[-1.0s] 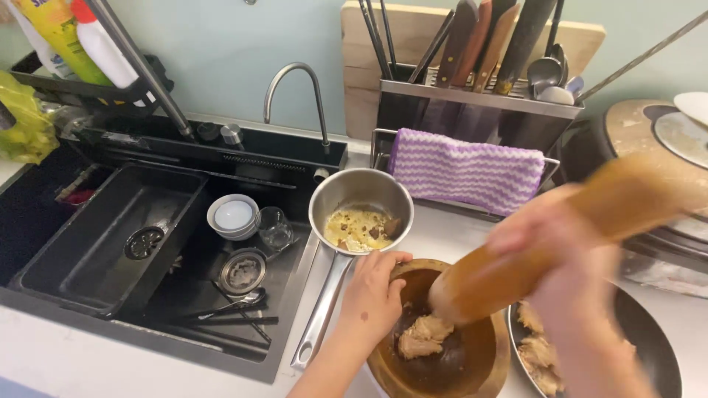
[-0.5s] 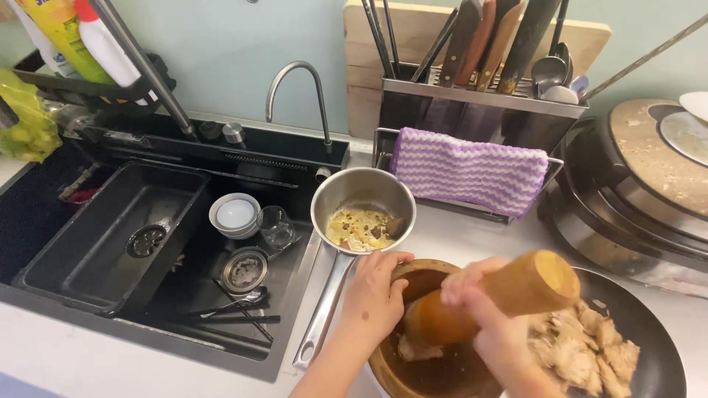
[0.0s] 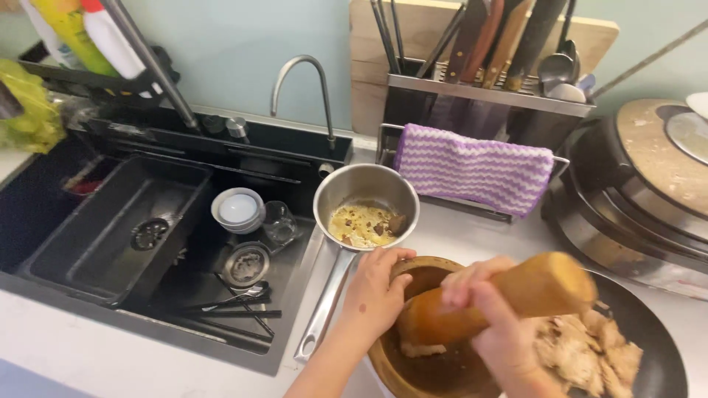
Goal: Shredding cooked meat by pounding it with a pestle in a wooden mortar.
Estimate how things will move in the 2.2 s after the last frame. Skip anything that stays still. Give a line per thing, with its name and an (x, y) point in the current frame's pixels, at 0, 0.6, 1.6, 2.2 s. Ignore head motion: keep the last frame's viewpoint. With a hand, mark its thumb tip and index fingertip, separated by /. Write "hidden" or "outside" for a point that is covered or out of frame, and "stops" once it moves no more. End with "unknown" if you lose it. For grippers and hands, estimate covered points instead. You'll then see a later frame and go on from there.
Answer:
wooden pestle: (498, 301) (580, 282) (509, 301) (650, 312)
piece of cooked meat: (421, 346) (421, 346) (421, 346) (460, 331)
left hand: (407, 276)/(409, 254) (408, 275)/(409, 256) (414, 276)/(412, 263) (432, 337)/(428, 316)
right hand: (479, 288)/(480, 288) (562, 279)/(543, 279) (498, 289)/(501, 287) (680, 296)/(649, 308)

